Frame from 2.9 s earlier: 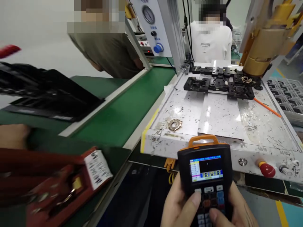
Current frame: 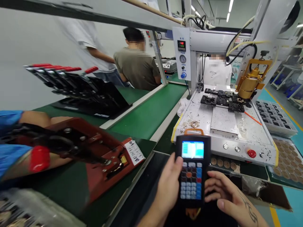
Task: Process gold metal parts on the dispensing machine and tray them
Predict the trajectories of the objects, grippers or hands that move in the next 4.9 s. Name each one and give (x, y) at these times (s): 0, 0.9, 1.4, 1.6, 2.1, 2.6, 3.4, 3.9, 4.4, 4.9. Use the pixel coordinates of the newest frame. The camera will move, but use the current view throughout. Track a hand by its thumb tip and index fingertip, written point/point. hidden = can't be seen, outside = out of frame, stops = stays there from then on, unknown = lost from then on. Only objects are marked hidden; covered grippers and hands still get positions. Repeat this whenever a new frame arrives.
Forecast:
black and orange handheld controller: (192, 169) (170, 121) (165, 119) stops
gold metal ring part: (195, 124) (195, 124) (195, 124) (193, 124) (193, 123) (192, 122) (187, 122) (185, 122) (182, 137) (203, 166)
left hand: (180, 154)/(185, 149) (173, 111)/(170, 111) (191, 121)/(189, 114) (196, 128)/(193, 122) (191, 128)/(192, 122) (189, 128)/(189, 124) (188, 125)/(190, 121) (186, 126)/(188, 121) (184, 140)/(187, 132) (201, 173)/(205, 163)

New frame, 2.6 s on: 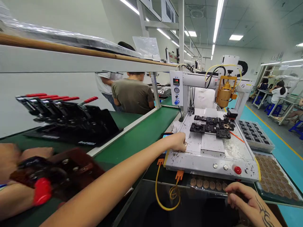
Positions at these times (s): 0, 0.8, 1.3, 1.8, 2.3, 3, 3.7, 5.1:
gold metal ring part: (185, 144) (180, 145) (179, 145) (176, 159) (197, 190) (192, 204) (191, 200) (193, 204)
left hand: (183, 150)/(182, 147) (181, 148)/(183, 143) (180, 149)/(181, 144) (178, 163)/(180, 155) (194, 198)/(198, 186) (191, 215)/(193, 203) (191, 211)/(193, 199) (189, 199)/(196, 193)

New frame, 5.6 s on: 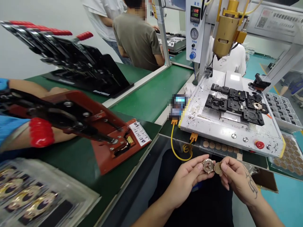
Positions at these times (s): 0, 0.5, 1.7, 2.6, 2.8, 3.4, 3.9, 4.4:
gold metal ring part: (208, 166) (210, 167) (210, 166) (206, 164) (202, 168) (171, 160) (152, 151) (129, 140)
brown round disc: (218, 168) (210, 168) (210, 166) (206, 163) (202, 167) hidden hidden hidden
red-handled toggle press lever: (41, 132) (41, 132) (41, 132) (41, 132) (41, 132) (54, 133) outside (45, 69)
left hand: (205, 163)/(210, 156) (207, 166)/(212, 156) (209, 171)/(212, 156) (207, 168)/(205, 168) (203, 169)/(201, 169) outside/(37, 151) outside (123, 151)/(124, 146)
right hand: (221, 163)/(223, 171) (215, 165)/(217, 172) (213, 167)/(214, 166) (208, 166)/(208, 162) (204, 175)/(201, 158) (174, 169)/(167, 154) (151, 161)/(153, 145) (127, 147)/(129, 140)

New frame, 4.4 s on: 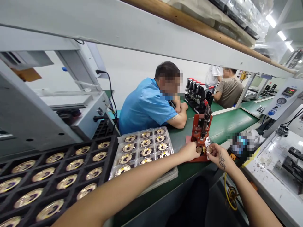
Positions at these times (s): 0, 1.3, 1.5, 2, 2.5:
gold metal ring part: (209, 149) (199, 153) stops
red-handled toggle press lever: (206, 103) (213, 106) (203, 129) (209, 132) (209, 132)
gold metal ring part: (199, 149) (170, 159) (164, 162) (180, 178) (196, 189)
left hand: (201, 154)/(202, 151) (173, 160)/(172, 155) (166, 164)/(167, 155) (181, 186)/(184, 172) (196, 195)/(194, 186)
right hand: (207, 153)/(208, 150) (213, 101)/(204, 109) (213, 133)/(203, 137) (191, 178)/(186, 171) (200, 189)/(197, 186)

